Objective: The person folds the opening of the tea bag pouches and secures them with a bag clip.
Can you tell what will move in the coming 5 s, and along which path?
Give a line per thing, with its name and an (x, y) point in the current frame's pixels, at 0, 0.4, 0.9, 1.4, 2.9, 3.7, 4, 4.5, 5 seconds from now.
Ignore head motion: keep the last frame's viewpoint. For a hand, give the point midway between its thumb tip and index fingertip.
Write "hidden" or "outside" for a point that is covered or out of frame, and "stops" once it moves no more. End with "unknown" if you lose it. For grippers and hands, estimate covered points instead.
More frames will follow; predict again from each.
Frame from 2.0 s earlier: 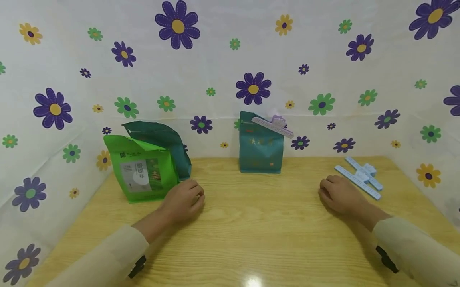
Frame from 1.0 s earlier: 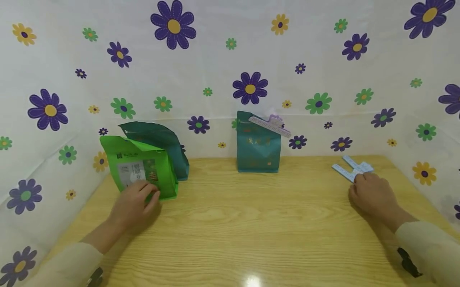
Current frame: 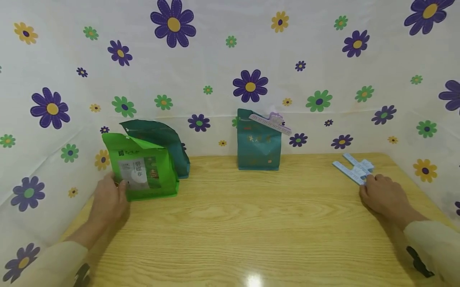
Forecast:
bright green tea pouch: (142, 167) (142, 169) (144, 170) (152, 171) (177, 172) (186, 172) (189, 172) (193, 172) (198, 172)
left hand: (120, 176) (121, 178) (124, 181) (130, 181) (153, 179) (161, 178) (164, 178) (167, 178) (172, 177)
right hand: (350, 183) (350, 183) (350, 180) (340, 176) (315, 174) (307, 173) (306, 173) (303, 172) (299, 171)

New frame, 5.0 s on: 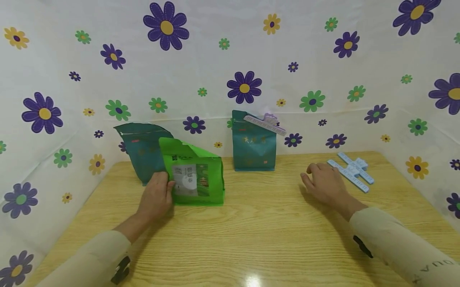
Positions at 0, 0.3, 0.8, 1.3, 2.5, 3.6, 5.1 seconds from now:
bright green tea pouch: (193, 174) (197, 173) (201, 173) (206, 172) (216, 172) (232, 172) (247, 172)
left hand: (168, 180) (171, 179) (176, 179) (180, 178) (189, 178) (203, 177) (217, 176)
right hand: (294, 171) (291, 171) (286, 171) (281, 171) (271, 173) (265, 174) (268, 168)

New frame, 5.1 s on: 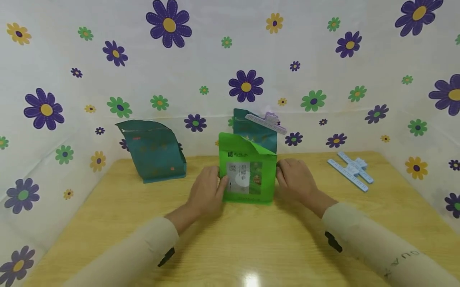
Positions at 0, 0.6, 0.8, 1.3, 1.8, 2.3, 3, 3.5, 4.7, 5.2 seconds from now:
light blue bag clip: (349, 173) (349, 173) (349, 173) (349, 173) (349, 173) (349, 173) (349, 173) (349, 173) (349, 173) (340, 173)
left hand: (218, 174) (220, 135) (236, 132) (245, 140) (244, 145) (246, 146) (247, 148) stops
right hand: (269, 167) (267, 150) (265, 149) (261, 155) (258, 157) (258, 157) (291, 154) (317, 153) (335, 174) (330, 174)

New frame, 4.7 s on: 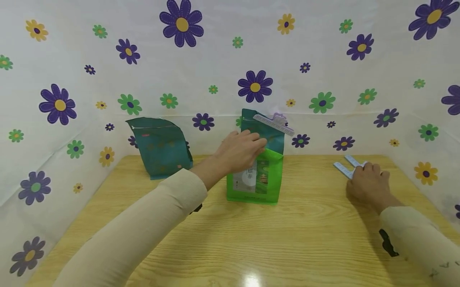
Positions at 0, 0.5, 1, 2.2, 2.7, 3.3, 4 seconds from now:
light blue bag clip: (350, 174) (350, 175) (346, 176) (313, 159) (309, 156) (306, 158) (287, 158)
right hand: (342, 177) (337, 177) (330, 168) (302, 155) (300, 153) (296, 154) (278, 152)

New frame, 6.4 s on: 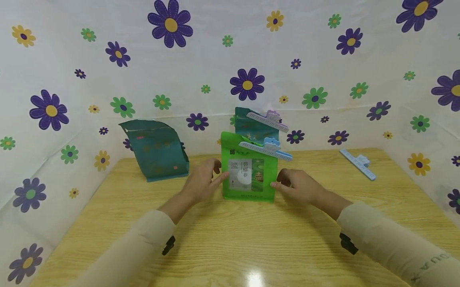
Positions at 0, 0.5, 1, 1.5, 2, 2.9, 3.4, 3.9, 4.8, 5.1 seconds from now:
bright green tea pouch: (249, 168) (250, 168) (252, 166) (255, 164) (258, 158) (258, 153) stops
light blue bag clip: (267, 148) (269, 148) (270, 146) (272, 144) (276, 138) (276, 134) stops
left hand: (219, 169) (220, 186) (222, 191) (224, 189) (227, 183) (227, 177) (225, 177) (214, 179) (198, 179) (193, 179)
right hand: (264, 181) (267, 187) (268, 189) (268, 187) (272, 182) (273, 177) (274, 177) (281, 178) (301, 178) (307, 179)

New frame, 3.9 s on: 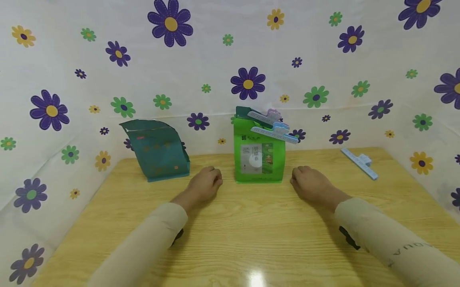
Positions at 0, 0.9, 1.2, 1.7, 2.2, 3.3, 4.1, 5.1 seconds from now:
left hand: (215, 179) (199, 179) (194, 179) (185, 179) (175, 179) (142, 176) (152, 176) (151, 178)
right hand: (282, 177) (303, 178) (309, 178) (318, 178) (326, 177) (358, 174) (360, 176) (356, 173)

